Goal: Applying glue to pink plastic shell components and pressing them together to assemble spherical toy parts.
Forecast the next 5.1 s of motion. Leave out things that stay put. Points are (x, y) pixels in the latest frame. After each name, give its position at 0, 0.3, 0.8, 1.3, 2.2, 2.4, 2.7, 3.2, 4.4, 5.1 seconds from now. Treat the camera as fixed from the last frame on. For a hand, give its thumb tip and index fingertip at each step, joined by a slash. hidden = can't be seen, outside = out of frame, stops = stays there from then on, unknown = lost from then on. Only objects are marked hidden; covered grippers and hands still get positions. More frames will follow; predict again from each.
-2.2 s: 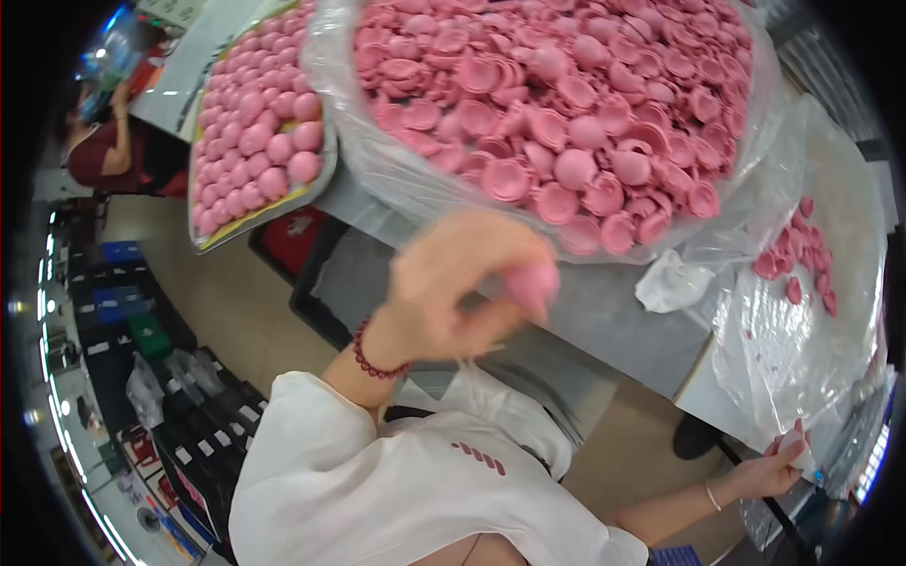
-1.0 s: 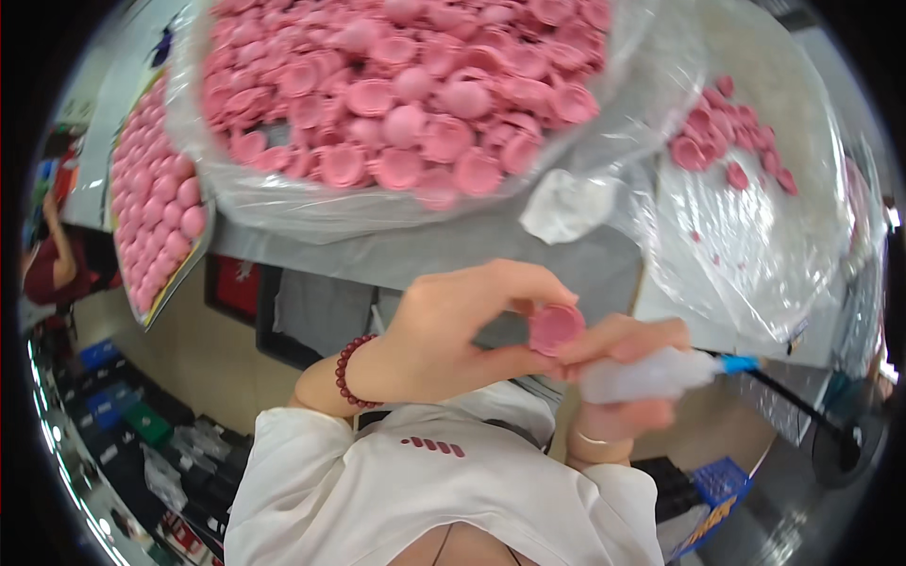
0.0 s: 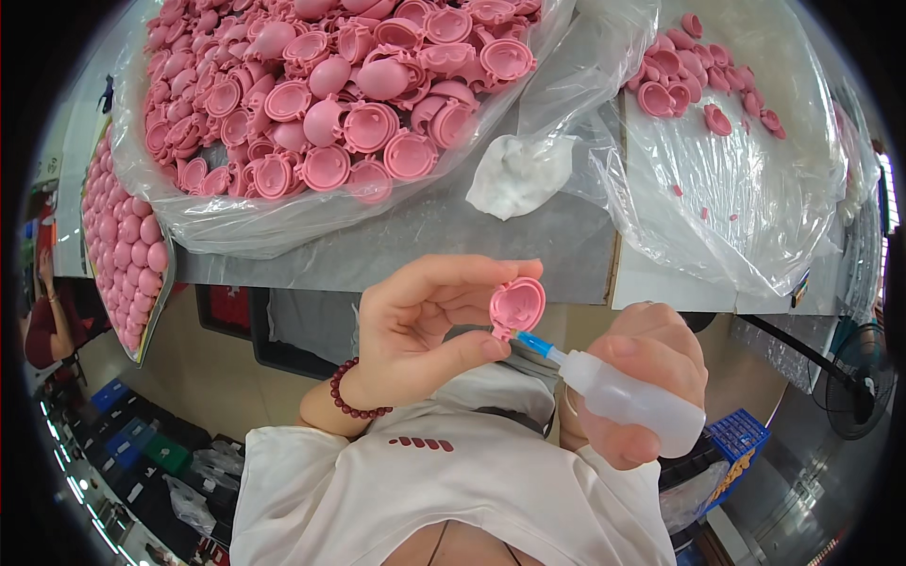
glue bottle with blue nozzle: (634, 403) (646, 391) (655, 377) (786, 313) (796, 296) (796, 296) (796, 296) (796, 296) (791, 329) (753, 327)
pink rimmed half shell: (518, 306) (523, 312) (509, 307) (512, 304) (494, 341) (487, 325) (542, 333) (544, 332) (304, 201) hidden
pink domed half shell: hidden hidden hidden hidden (709, 128) (710, 157) (593, 343) (559, 330) (317, 197) hidden
left hand: (509, 361)/(501, 265) (512, 364)/(505, 271) (499, 346)/(495, 280) (482, 336)/(516, 253) (487, 384)/(476, 311) (478, 370)/(469, 292) (527, 368)/(537, 303) (537, 371)/(551, 300) (327, 221)/(298, 177) (200, 174)/(194, 169)
right hand: (632, 492)/(622, 341) (649, 475)/(630, 323) (659, 450)/(644, 305) (797, 326)/(812, 314) (710, 139)/(712, 113) (714, 168)/(718, 145) (589, 353)/(609, 296) (537, 359)/(572, 315) (799, 327)/(802, 294) (752, 335)/(762, 289)

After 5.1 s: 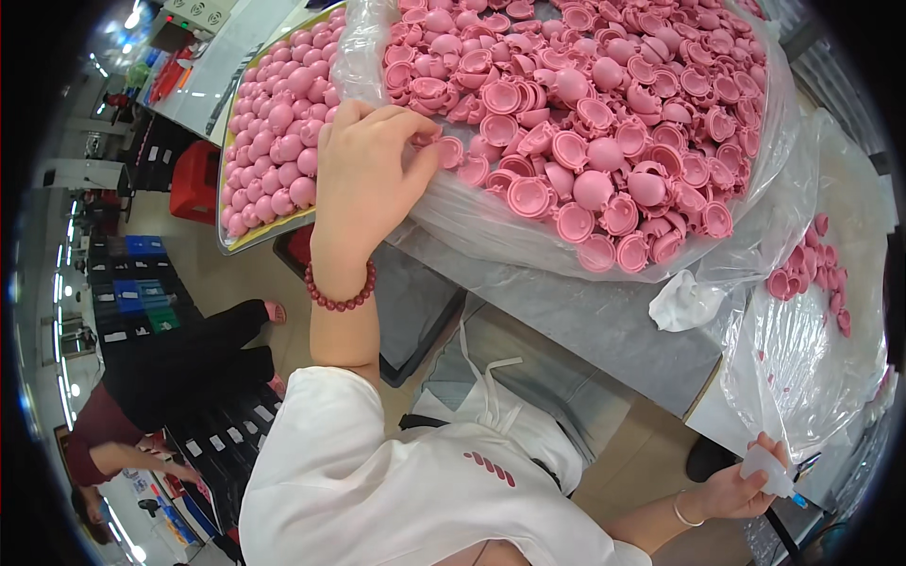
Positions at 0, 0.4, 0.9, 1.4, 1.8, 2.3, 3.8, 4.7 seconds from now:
glue bottle with blue nozzle: (767, 471) (732, 476) (735, 452) (704, 484) (712, 476) (711, 465) (805, 467) (805, 467)
pink rimmed half shell: (422, 136) (640, 344) (647, 393) (644, 388) (644, 390) (637, 389) (606, 364) (624, 394)
left hand: (435, 140)/(430, 131) (618, 334)/(631, 332) (625, 402)/(662, 367) (626, 411)/(644, 353) (622, 417)/(644, 361) (614, 418)/(638, 364) (597, 384)/(613, 317) (598, 415)/(628, 351)
right hand: (764, 477)/(784, 446) (741, 492)/(729, 443) (725, 480)/(763, 409) (666, 543)/(703, 446) (675, 519)/(705, 441) (683, 516)/(706, 424) (823, 477)/(829, 482) (821, 346)/(819, 339)

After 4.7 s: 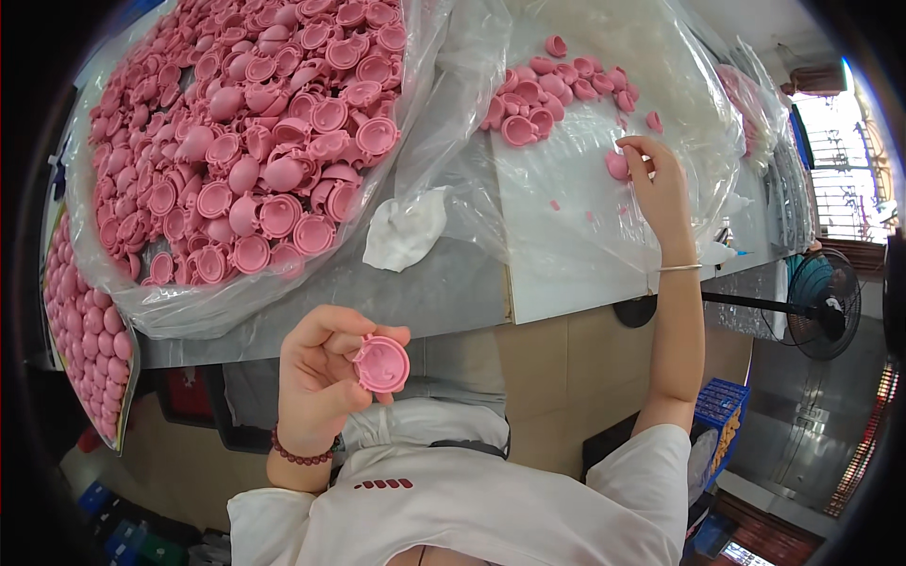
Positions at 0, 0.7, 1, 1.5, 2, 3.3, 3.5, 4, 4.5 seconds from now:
glue bottle with blue nozzle: (719, 253) (719, 253) (719, 253) (719, 253) (719, 253) (722, 271) (638, 284) (577, 284) (523, 341)
pink rimmed half shell: (381, 364) (435, 352) (443, 358) (450, 358) (444, 351) (375, 374) (370, 391) hidden hidden
pink domed half shell: (617, 166) (455, 355) (458, 353) (460, 355) (450, 363) (374, 362) (369, 383) hidden hidden
left hand: (362, 402)/(361, 323) (429, 378)/(423, 328) (436, 381)/(433, 334) (456, 393)/(446, 331) (453, 391)/(438, 334) (336, 396)/(411, 338) (360, 412)/(357, 345) (107, 281)/(98, 271) (320, 341)/(320, 314)
right hand: (634, 148)/(628, 144) (462, 367)/(457, 330) (463, 359)/(461, 329) (458, 362)/(467, 342) (456, 372)/(471, 367) (733, 272)/(723, 251) (656, 296)/(647, 242) (597, 302)/(573, 241) (547, 369)/(512, 298)

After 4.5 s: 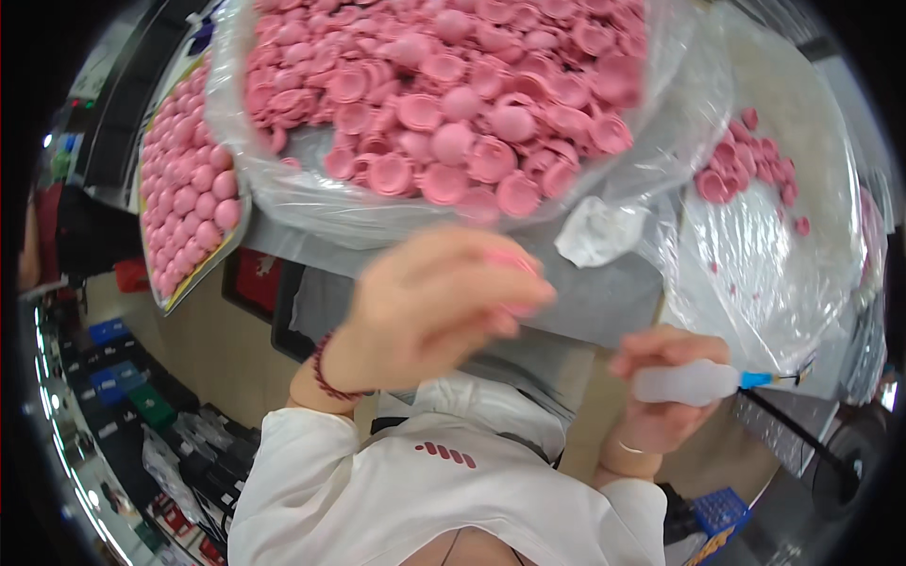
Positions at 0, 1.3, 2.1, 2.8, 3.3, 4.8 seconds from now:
glue bottle with blue nozzle: (687, 382) (668, 421) (651, 428) (806, 373) stops
pink rimmed half shell: (515, 280) (575, 334) (563, 323) (561, 338) (569, 396) (597, 358)
left hand: (502, 302)/(519, 277) (549, 366)/(571, 301) (547, 357)/(553, 298) (539, 380)/(547, 305) (544, 430)/(555, 365) (578, 375)/(604, 331)
right hand: (692, 413)/(677, 338) (649, 478)/(664, 370) (645, 482)/(649, 378) (798, 367)/(806, 375) (754, 217)/(762, 190) (599, 366)/(630, 356)

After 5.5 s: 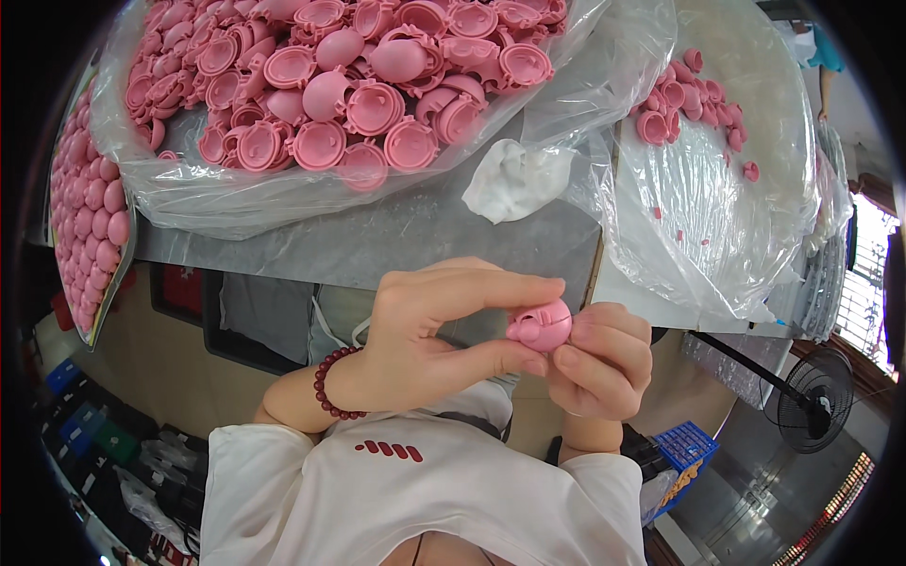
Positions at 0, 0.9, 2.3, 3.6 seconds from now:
glue bottle with blue nozzle: (759, 314) (763, 313) (690, 317) (605, 416)
pink rimmed half shell: (539, 316) (460, 320) hidden hidden
pink domed half shell: (544, 334) (461, 305) hidden hidden
pink rimmed half shell: hidden hidden (205, 145) (495, 324)
left hand: (531, 370)/(546, 293) (381, 296)/(495, 282) (198, 139)/(188, 124) (479, 361)/(488, 281)
right hand: (534, 348)/(555, 351) (759, 307)/(759, 311) (684, 336)/(675, 280) (606, 492)/(598, 366)

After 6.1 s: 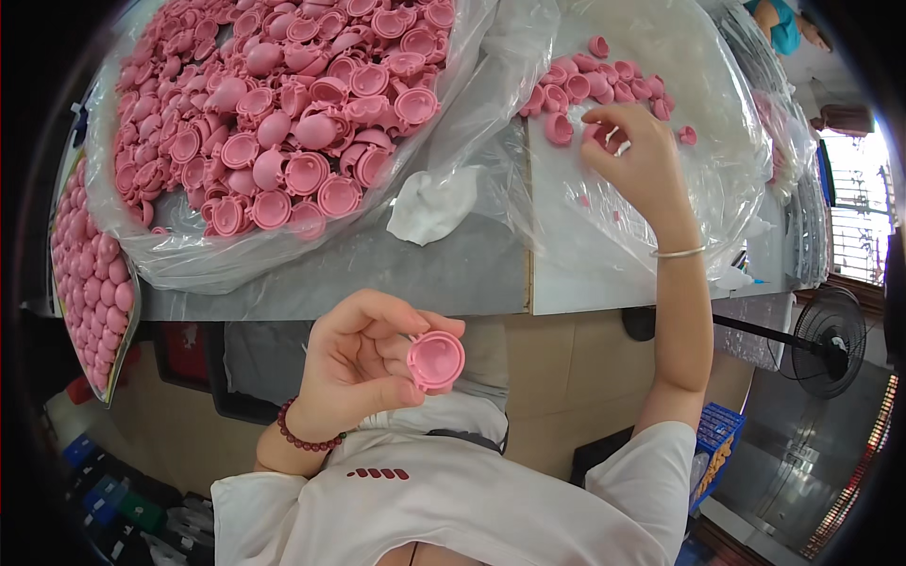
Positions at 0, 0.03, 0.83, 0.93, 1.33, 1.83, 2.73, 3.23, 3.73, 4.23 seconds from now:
glue bottle with blue nozzle: (732, 279) (732, 279) (732, 279) (732, 279) (732, 279) (732, 279) (494, 264) (523, 315) (467, 351) (474, 236)
crumpled white tissue: (433, 205) (433, 205) (433, 205) (433, 205) (433, 205) (433, 205) (430, 204) (439, 281) (400, 286) (433, 203)
pink rimmed half shell: (435, 361) (437, 360) (455, 338) (463, 340) (461, 319) (443, 322) (409, 334) (406, 320) (373, 307) (338, 292)
pink domed half shell: (595, 133) (598, 138) (477, 336) (477, 337) (468, 336) (449, 332) (407, 324) (407, 310) (376, 308) (342, 305)
left hand: (421, 398)/(420, 326) (420, 397)/(419, 323) (448, 366)/(451, 308) (452, 365)/(457, 310) (475, 379)/(461, 295) (453, 383)/(451, 295) (429, 378)/(401, 296) (422, 347)/(391, 285) (408, 284)/(402, 250) (364, 325)/(327, 289)
right hand: (596, 141)/(599, 120) (600, 149)/(601, 128) (488, 340)/(486, 317) (486, 341)/(484, 323) (493, 354)/(502, 351) (740, 284)/(751, 295) (464, 283)/(475, 229) (512, 343)/(490, 293) (437, 377)/(435, 330) (450, 247)/(481, 202)

